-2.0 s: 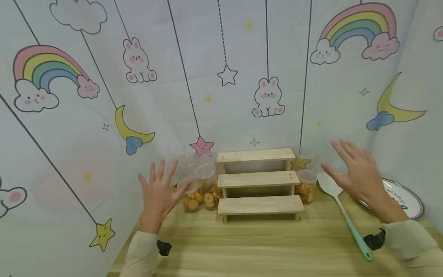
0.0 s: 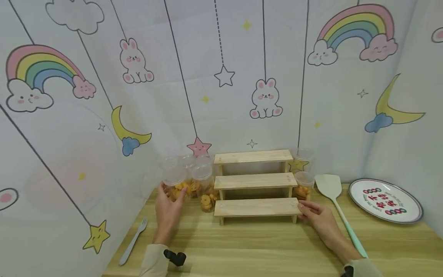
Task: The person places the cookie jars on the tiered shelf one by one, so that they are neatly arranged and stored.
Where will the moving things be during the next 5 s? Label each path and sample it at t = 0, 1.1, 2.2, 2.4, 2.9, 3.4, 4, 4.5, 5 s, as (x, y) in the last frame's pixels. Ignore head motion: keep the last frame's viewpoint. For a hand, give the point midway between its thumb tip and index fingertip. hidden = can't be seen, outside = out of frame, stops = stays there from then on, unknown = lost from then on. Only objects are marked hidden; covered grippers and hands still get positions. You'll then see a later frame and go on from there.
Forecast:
short clear cookie jar: (176, 183) (223, 157) (263, 147) (268, 146) (271, 145) stops
left hand: (174, 182) (220, 153) (258, 151) (262, 151) (264, 153) (263, 153) (240, 163) (193, 172) (203, 189)

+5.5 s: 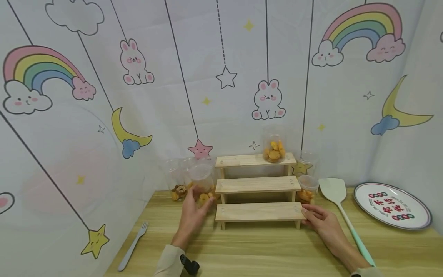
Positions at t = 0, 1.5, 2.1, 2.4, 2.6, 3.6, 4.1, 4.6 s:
tall clear cookie jar: (204, 185) (231, 144) (232, 142) stops
left hand: (204, 190) (228, 151) (229, 154) (227, 155) (228, 156) (193, 174) (169, 181) (171, 184)

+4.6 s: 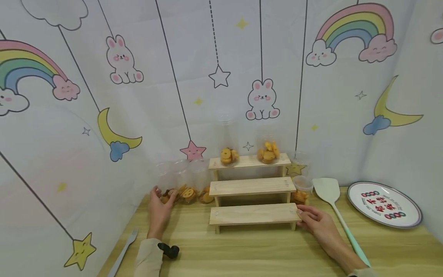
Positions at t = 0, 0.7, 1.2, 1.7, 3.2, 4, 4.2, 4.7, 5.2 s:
tall clear cookie jar: (165, 185) (156, 184) (166, 173) (221, 168) (272, 164) stops
left hand: (163, 188) (157, 185) (172, 174) (221, 173) (264, 176) (212, 175) (177, 174) (170, 187) (179, 192)

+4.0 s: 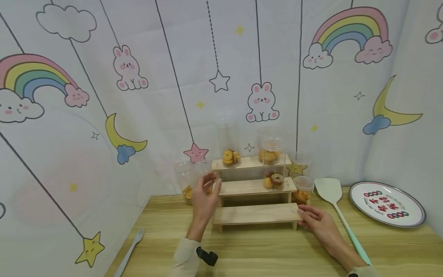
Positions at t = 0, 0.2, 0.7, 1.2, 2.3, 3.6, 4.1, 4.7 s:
tall clear cookie jar: (186, 184) (186, 184) (186, 184) (187, 184) (182, 185) (229, 171) stops
left hand: (214, 175) (181, 175) (174, 188) (183, 193) (185, 190) (227, 180) stops

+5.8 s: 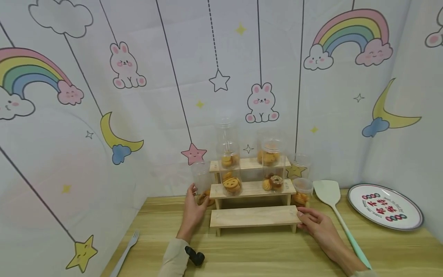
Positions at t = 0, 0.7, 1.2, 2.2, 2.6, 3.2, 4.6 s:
tall clear cookie jar: (203, 185) (200, 187) (193, 193) (233, 198) stops
left hand: (199, 189) (196, 191) (191, 198) (229, 203) (229, 204) (222, 201) (211, 210)
right hand: (292, 209) (293, 209) (292, 209) (292, 208) (293, 208) (292, 208) (297, 194)

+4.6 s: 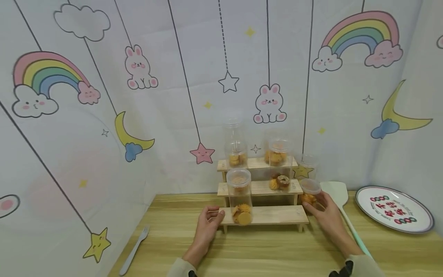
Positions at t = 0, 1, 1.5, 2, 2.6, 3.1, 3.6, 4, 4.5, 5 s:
short clear cookie jar: (310, 195) (306, 194) (270, 202) (264, 202) stops
right hand: (304, 194) (300, 194) (266, 200) (260, 200) (259, 200) (275, 197) (302, 174) (307, 168) (304, 169) (302, 172)

